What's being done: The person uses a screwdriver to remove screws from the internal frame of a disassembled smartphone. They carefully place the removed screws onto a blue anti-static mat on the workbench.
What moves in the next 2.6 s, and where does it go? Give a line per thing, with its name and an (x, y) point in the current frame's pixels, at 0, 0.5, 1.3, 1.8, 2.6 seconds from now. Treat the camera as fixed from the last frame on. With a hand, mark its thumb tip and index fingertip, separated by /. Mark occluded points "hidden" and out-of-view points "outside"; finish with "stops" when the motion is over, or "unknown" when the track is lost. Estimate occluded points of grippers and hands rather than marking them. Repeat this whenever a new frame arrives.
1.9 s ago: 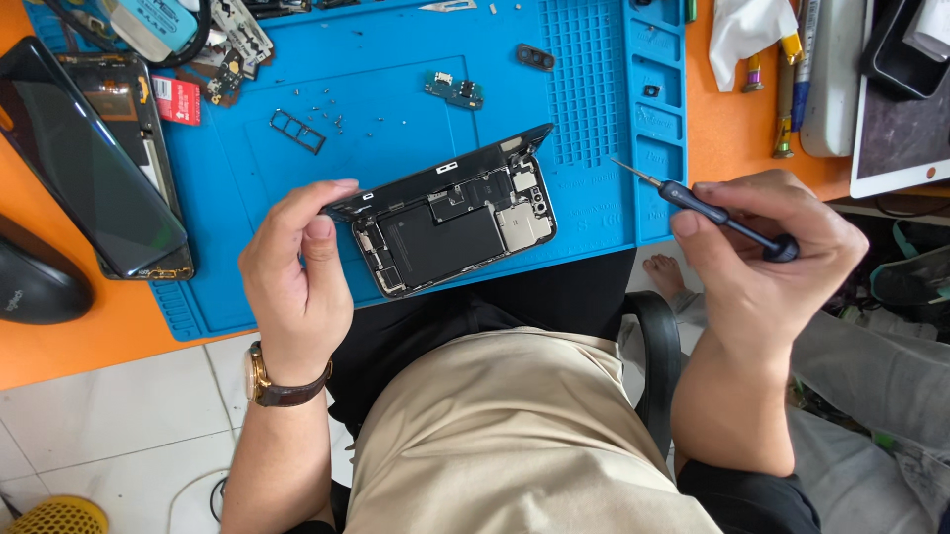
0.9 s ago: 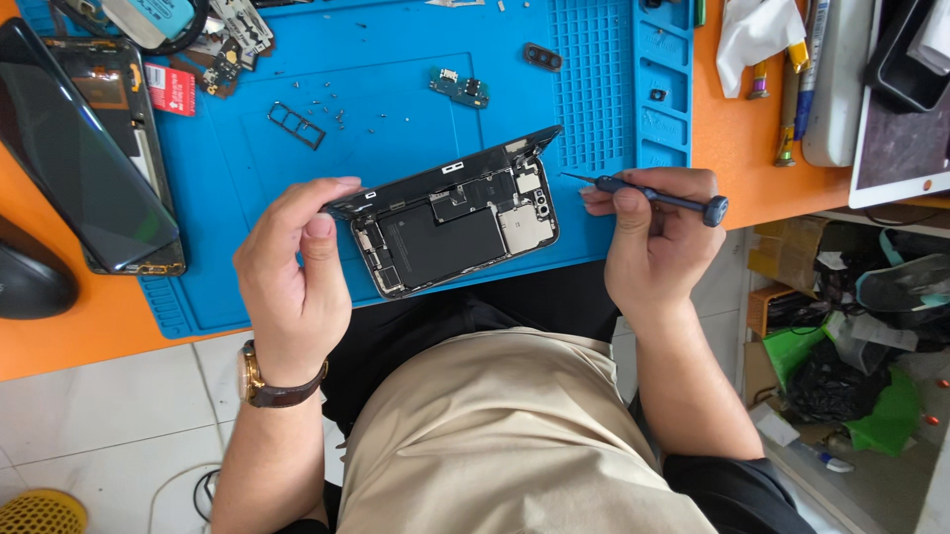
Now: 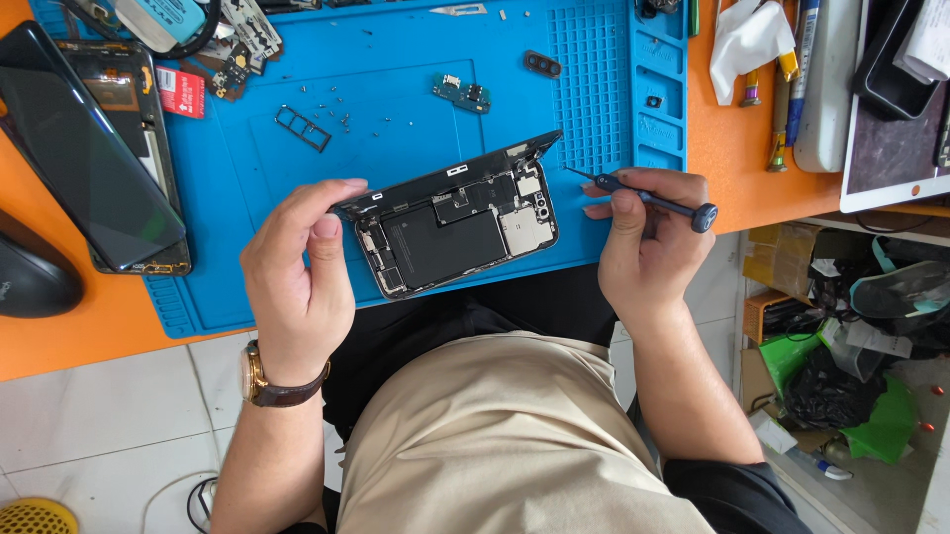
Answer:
dark blue precision screwdriver: (647, 197) (649, 195) (548, 216) (510, 221) hidden
opened smartphone with hinged display: (454, 225) (453, 224) (430, 227) (431, 228) (424, 240)
left hand: (330, 216)/(356, 188) (328, 217)/(360, 184) (334, 218)/(366, 191) (336, 210)/(359, 172) (328, 214)/(349, 169)
right hand: (624, 193)/(633, 181) (628, 196)/(629, 181) (519, 218)/(534, 201) (481, 213)/(477, 195) (487, 187)/(525, 204)

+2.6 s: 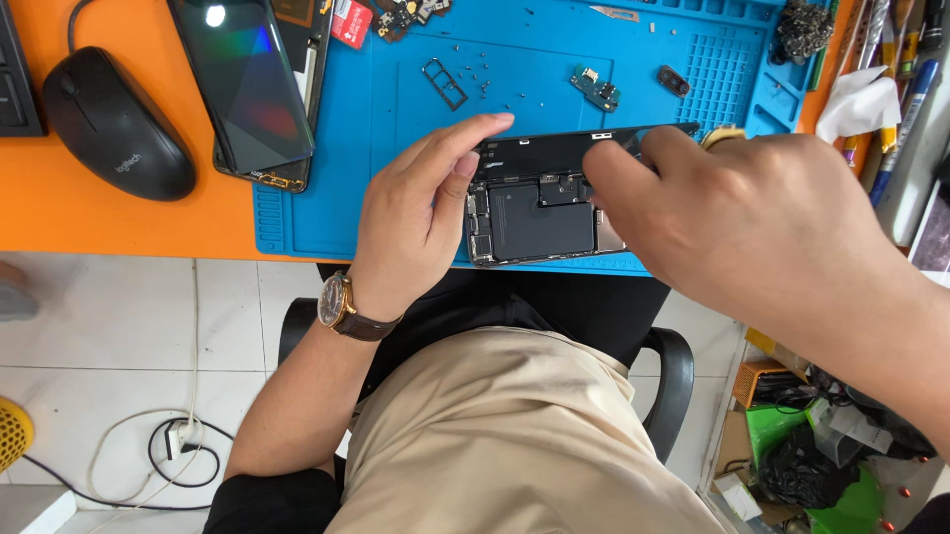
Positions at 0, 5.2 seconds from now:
left hand: (473, 159)/(503, 121) (490, 150)/(516, 107)

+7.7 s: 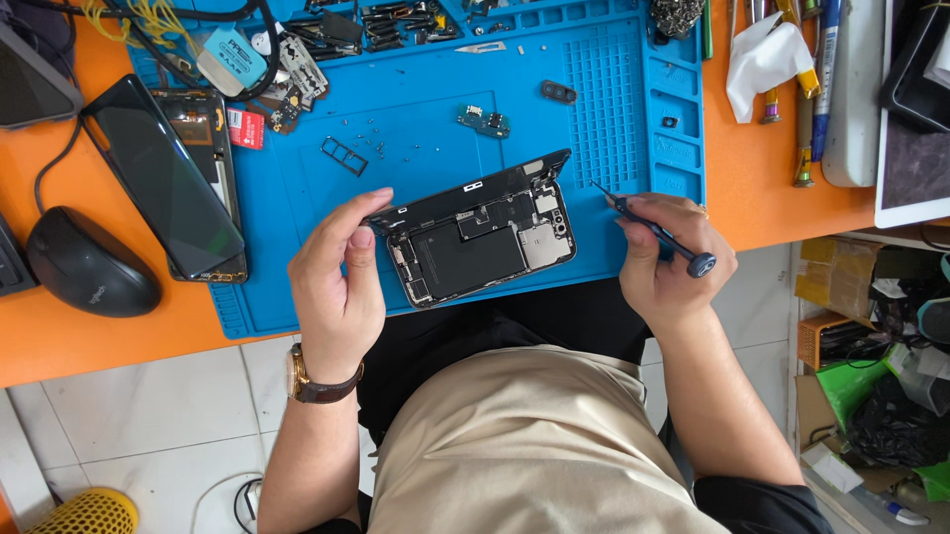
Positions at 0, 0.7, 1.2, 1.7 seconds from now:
dark blue precision screwdriver: (658, 230) (655, 230) (653, 254) (552, 249)
opened smartphone with hinged display: (477, 234) (477, 237) (467, 239) (458, 239)
right hand: (635, 222)/(637, 205) (630, 220)/(630, 205) (623, 252)/(623, 229) (518, 249)/(524, 230)

